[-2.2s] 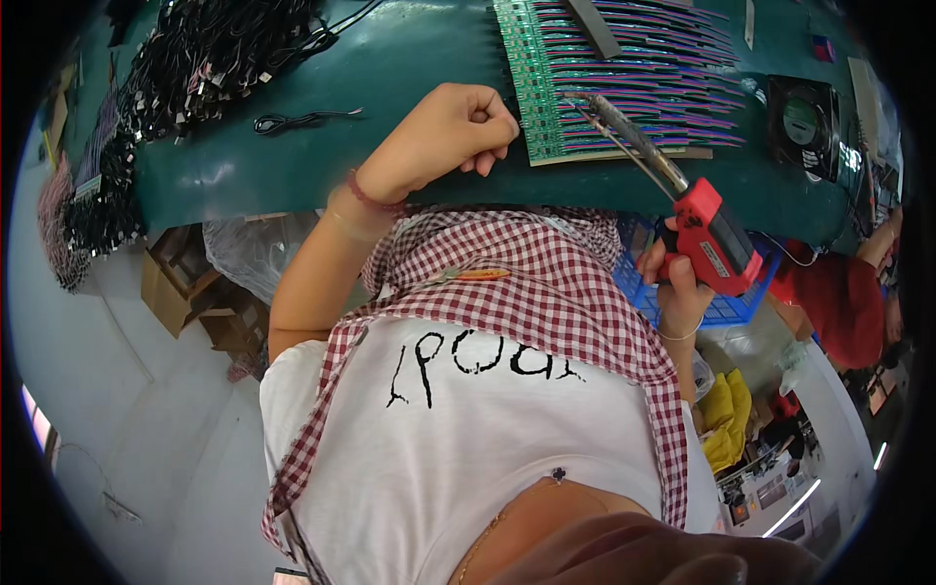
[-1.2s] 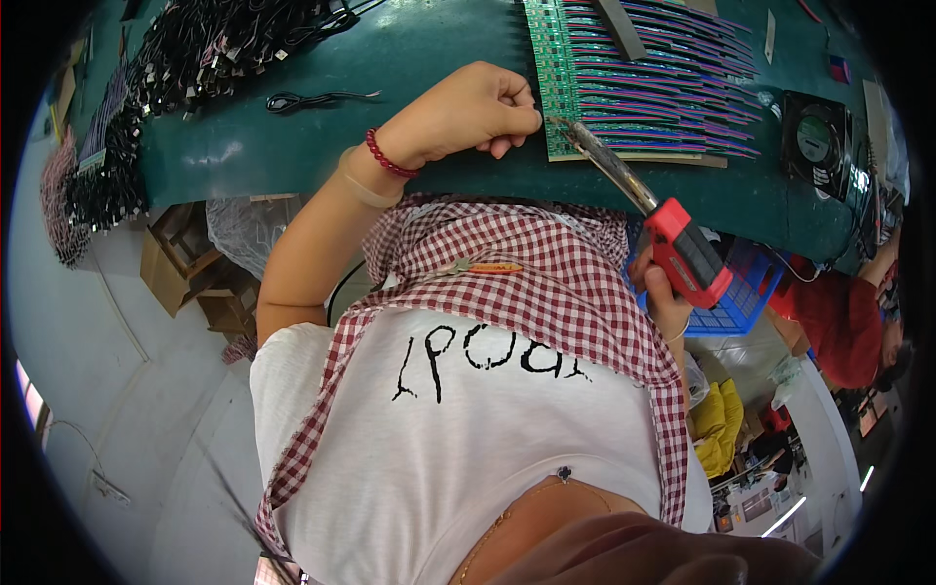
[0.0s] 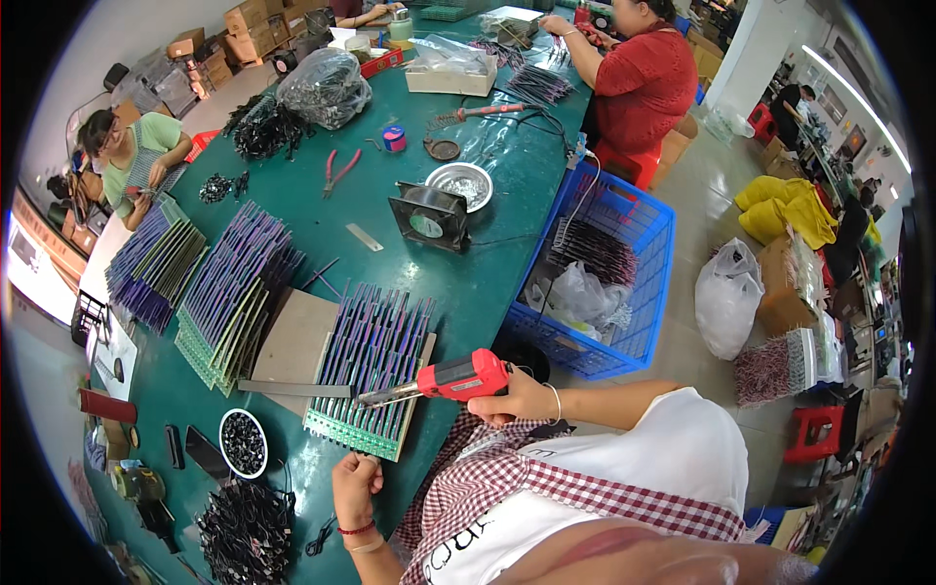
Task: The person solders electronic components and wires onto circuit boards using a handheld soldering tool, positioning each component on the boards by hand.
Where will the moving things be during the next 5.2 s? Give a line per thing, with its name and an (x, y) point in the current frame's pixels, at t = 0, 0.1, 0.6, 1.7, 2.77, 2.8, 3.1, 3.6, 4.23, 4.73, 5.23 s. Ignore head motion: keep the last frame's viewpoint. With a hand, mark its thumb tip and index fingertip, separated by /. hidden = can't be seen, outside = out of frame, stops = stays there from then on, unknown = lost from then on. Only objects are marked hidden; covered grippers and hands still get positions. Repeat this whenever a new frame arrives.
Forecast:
red soldering gun: (446, 380) (442, 383) (438, 385) (451, 382) (477, 382) (478, 382) (480, 374) (472, 370) (451, 357) (407, 393) (411, 399)
left hand: (372, 460)/(372, 467) (371, 460)/(371, 467) (375, 457)/(374, 464) (374, 456)/(375, 464) (381, 447)/(381, 458) (381, 447)/(381, 458) (381, 446)/(382, 456) (380, 451)/(384, 458) (359, 464)/(353, 465) (416, 450)/(432, 458) (423, 465)/(427, 461)
right hand: (470, 409)/(476, 407) (468, 411)/(475, 410) (463, 411)/(468, 409) (474, 411)/(473, 409) (496, 413)/(485, 399) (496, 413)/(486, 399) (499, 408)/(486, 394) (492, 402)/(474, 387) (471, 389)/(455, 376) (439, 448)/(405, 419) (441, 451)/(413, 423)

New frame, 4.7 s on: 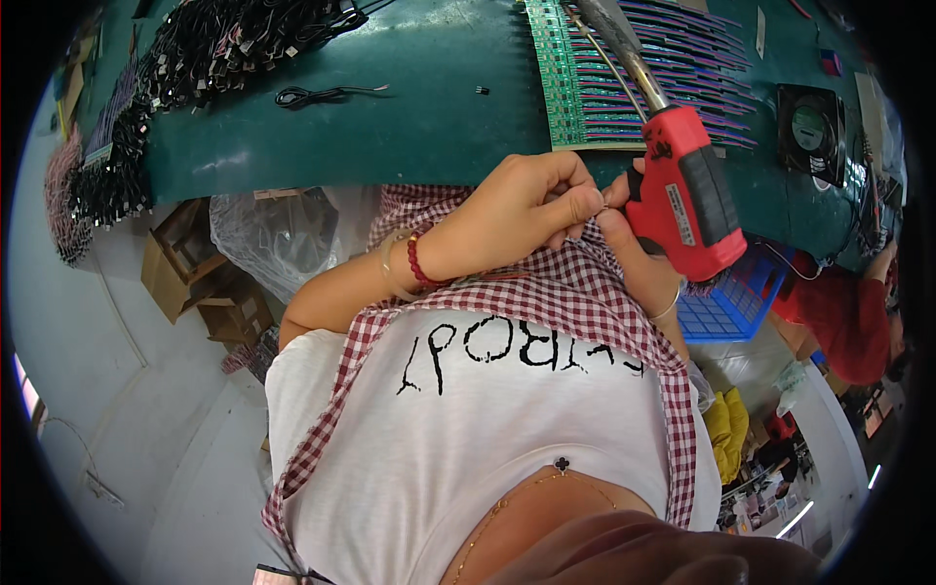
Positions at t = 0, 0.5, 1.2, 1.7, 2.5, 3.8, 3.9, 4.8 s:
red soldering gun: (679, 161) (657, 158) (680, 238) (675, 235) (675, 239) (689, 242) (696, 241) (694, 162)
small black connector: (604, 206) (582, 211) (546, 124) (546, 124) (548, 126) (548, 125) (548, 126) hidden
small black connector: (483, 91) (483, 91) hidden hidden hidden hidden hidden (581, 160)
left hand: (602, 196)/(584, 212) (571, 206)/(571, 203) (545, 123)/(530, 135) (545, 124)/(530, 136) (542, 129)/(529, 138) (547, 127)/(529, 135) (546, 126)/(529, 137) (570, 165)/(569, 168)
right hand: (601, 217)/(632, 159) (592, 216)/(616, 164) (650, 270)/(656, 236) (643, 268)/(650, 240) (635, 275)/(646, 251) (652, 271)/(659, 237) (659, 269)/(665, 235) (621, 208)/(645, 162)

